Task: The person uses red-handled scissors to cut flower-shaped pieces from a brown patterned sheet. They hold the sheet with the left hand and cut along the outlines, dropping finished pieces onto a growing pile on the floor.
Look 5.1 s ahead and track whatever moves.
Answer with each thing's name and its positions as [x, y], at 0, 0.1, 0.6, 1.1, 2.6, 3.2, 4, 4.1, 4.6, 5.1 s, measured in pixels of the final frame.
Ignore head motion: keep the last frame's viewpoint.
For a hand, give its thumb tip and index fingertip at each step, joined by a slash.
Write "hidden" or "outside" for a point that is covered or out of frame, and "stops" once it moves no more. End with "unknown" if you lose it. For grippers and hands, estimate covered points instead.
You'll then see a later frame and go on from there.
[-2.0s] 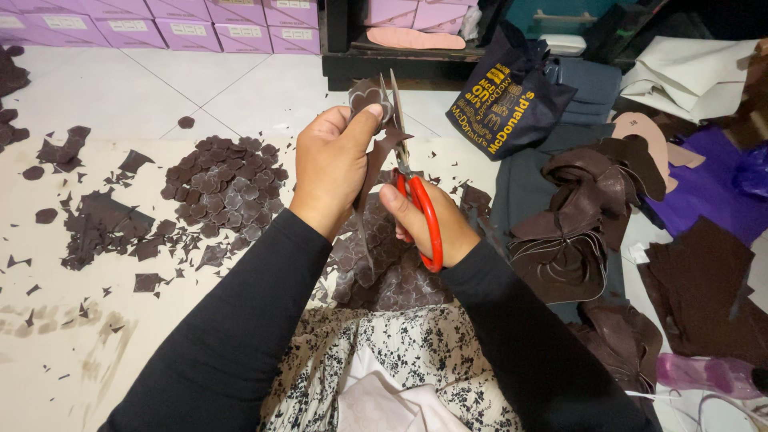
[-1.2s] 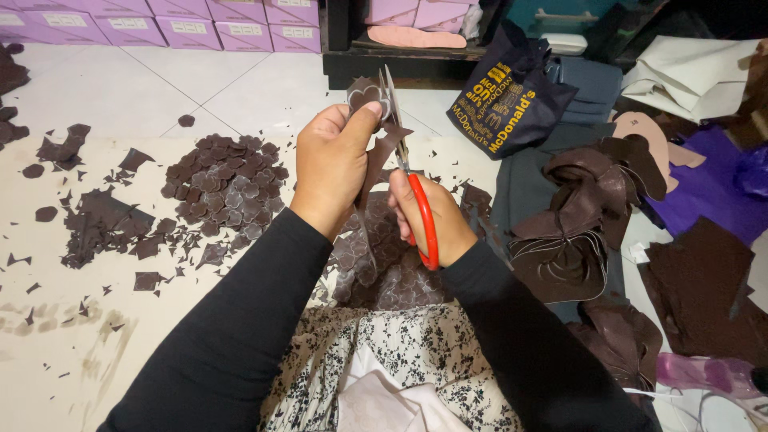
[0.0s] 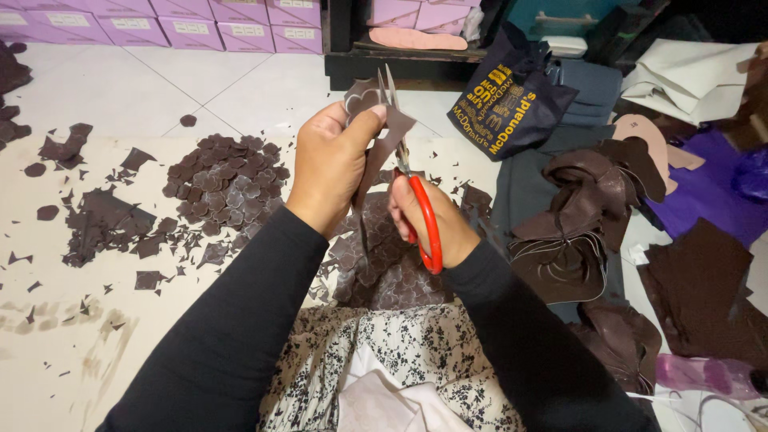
red-handled scissors: [404, 168] [404, 168] [407, 166] [420, 157] [471, 139] [500, 133] [410, 166] stops
brown strip with flower outlines: [378, 156] [377, 156] [383, 160] [385, 164] [399, 169] [414, 233] [375, 160] [374, 160] [379, 173] [379, 172]
left hand: [375, 110]/[385, 111] [376, 110]/[386, 113] [381, 107]/[386, 112] [391, 112]/[396, 113] [399, 126]/[395, 124] [428, 190]/[424, 187] [368, 109]/[378, 116] [369, 110]/[380, 117] [384, 121]/[389, 139] [383, 117]/[387, 142]
right hand: [403, 180]/[394, 207] [401, 180]/[392, 210] [403, 180]/[398, 207] [421, 168]/[405, 194] [430, 154]/[423, 161] [443, 149]/[460, 149] [387, 183]/[398, 198] [387, 184]/[397, 201] [397, 178]/[403, 203] [395, 179]/[402, 204]

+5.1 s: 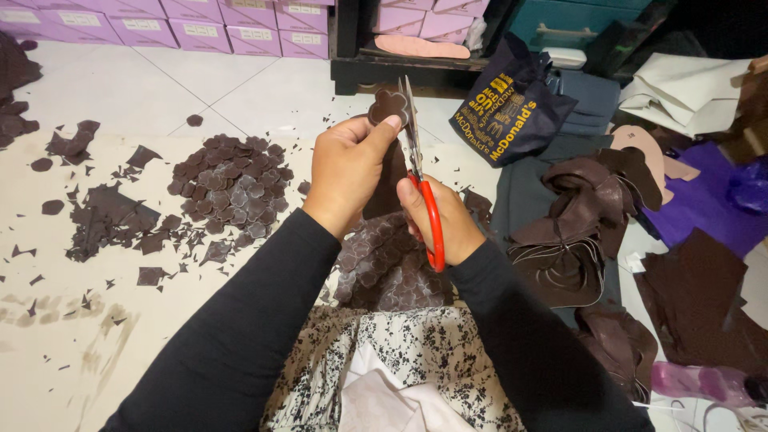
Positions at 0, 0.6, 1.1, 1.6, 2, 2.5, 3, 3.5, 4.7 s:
brown strip with flower outlines: [388, 175] [386, 177] [379, 179] [378, 186] [382, 197] [383, 196] [382, 213] [387, 216] [368, 217]
left hand: [393, 120]/[397, 146] [392, 115]/[392, 144] [384, 116]/[387, 134] [381, 110]/[380, 134] [392, 118]/[389, 138] [389, 114]/[386, 119] [405, 131]/[404, 133] [410, 128]/[403, 146] [394, 120]/[396, 129]
right hand: [404, 183]/[409, 208] [409, 177]/[410, 211] [412, 183]/[413, 213] [412, 185]/[419, 216] [419, 186]/[418, 215] [418, 183]/[422, 215] [428, 184]/[412, 211] [420, 176]/[419, 211] [414, 186]/[419, 216]

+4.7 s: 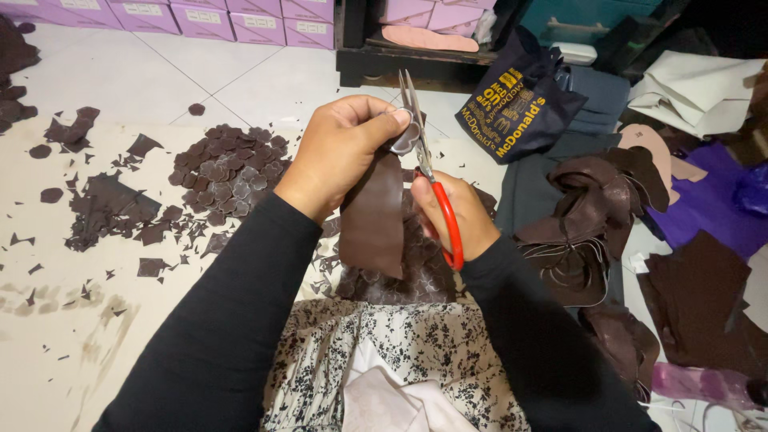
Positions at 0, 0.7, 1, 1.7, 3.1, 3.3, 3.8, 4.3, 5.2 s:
red-handled scissors: [426, 168] [428, 173] [428, 176] [425, 172] [428, 163] [424, 161] [423, 160] [433, 147] [461, 137]
brown strip with flower outlines: [374, 209] [357, 211] [345, 212] [348, 208] [359, 204] [354, 202] [356, 196] [360, 188] [412, 176]
brown flower cutout: hidden hidden hidden hidden hidden hidden hidden [390, 112] [347, 141]
left hand: [402, 115]/[404, 123] [399, 125]/[399, 128] [392, 128]/[391, 133] [393, 128]/[391, 135] [402, 115]/[406, 123] [400, 112]/[402, 119] [405, 106]/[409, 111] [404, 95]/[411, 107] [364, 119]/[371, 111]
right hand: [420, 180]/[424, 209] [421, 187]/[426, 213] [422, 190]/[433, 215] [422, 184]/[432, 216] [423, 176]/[425, 205] [420, 173]/[430, 207] [419, 173]/[424, 200] [410, 168]/[414, 185] [425, 163]/[433, 163]

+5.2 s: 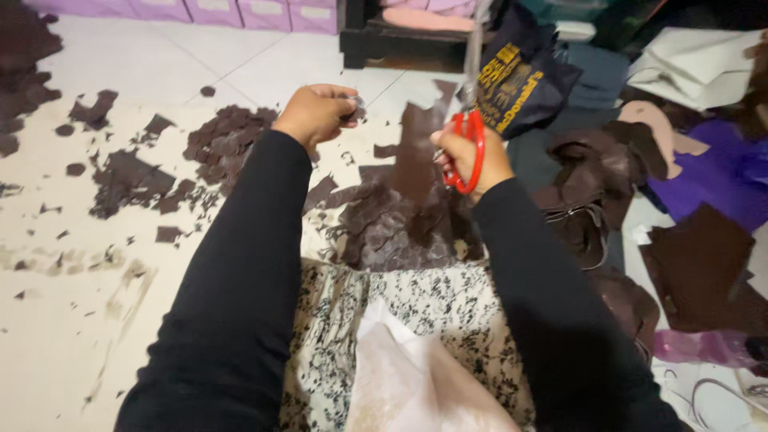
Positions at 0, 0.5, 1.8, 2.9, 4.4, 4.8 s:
red-handled scissors: [469, 106] [483, 116] [504, 87] [518, 99] [437, 127] [438, 127]
brown strip with flower outlines: [420, 146] [435, 151] [427, 98] [454, 91] [381, 62] [388, 64]
left hand: [373, 85]/[380, 79] [303, 95]/[264, 103] [427, 88]/[441, 84] [456, 173]/[431, 178] [414, 72]/[415, 84] [419, 71]/[418, 81]
right hand: [434, 133]/[441, 133] [448, 137]/[456, 137] [465, 106]/[460, 119] [486, 108]/[478, 114] [418, 141]/[417, 168] [420, 139]/[413, 165]

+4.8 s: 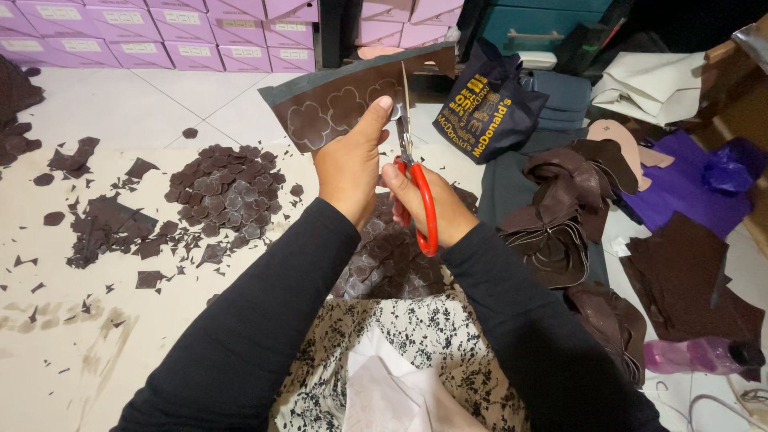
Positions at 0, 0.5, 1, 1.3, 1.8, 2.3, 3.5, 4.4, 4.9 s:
red-handled scissors: [408, 156] [404, 157] [402, 158] [405, 157] [405, 155] [406, 155] [423, 162] stops
brown strip with flower outlines: [353, 98] [350, 99] [344, 99] [342, 96] [343, 96] [342, 93] [376, 113] [379, 107] [367, 112]
left hand: [383, 104]/[385, 113] [381, 104]/[386, 115] [374, 101]/[372, 104] [373, 100]/[371, 101] [374, 102]/[374, 103] [371, 100]/[369, 100] [396, 114]/[400, 115] [391, 107]/[395, 110] [373, 103]/[374, 119]
right hand: [390, 169]/[387, 194] [392, 163]/[387, 197] [394, 158]/[392, 201] [396, 161]/[397, 200] [397, 161]/[396, 198] [398, 160]/[399, 198] [421, 170]/[418, 200] [413, 163]/[419, 197] [413, 171]/[435, 203]

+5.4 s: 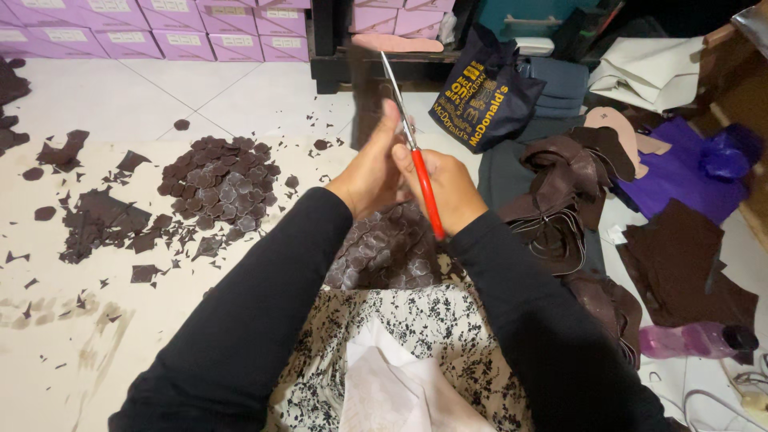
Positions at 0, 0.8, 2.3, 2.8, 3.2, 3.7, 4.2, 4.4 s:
red-handled scissors: [410, 140] [398, 153] [388, 160] [383, 162] [387, 161] [388, 160] [390, 165] [389, 168]
brown strip with flower outlines: [370, 96] [329, 92] [320, 107] [319, 118] [328, 122] [321, 115] [323, 107] [322, 99]
left hand: [393, 92]/[439, 128] [361, 81]/[361, 83] [351, 102]/[352, 121] [350, 114]/[357, 145] [361, 123]/[363, 145] [350, 116]/[356, 134] [350, 119]/[350, 149] [345, 114]/[347, 123]
right hand: [399, 150]/[409, 184] [390, 157]/[392, 193] [381, 167]/[371, 197] [378, 170]/[370, 200] [383, 163]/[381, 201] [382, 165]/[390, 202] [384, 171]/[402, 204] [379, 176]/[408, 204]

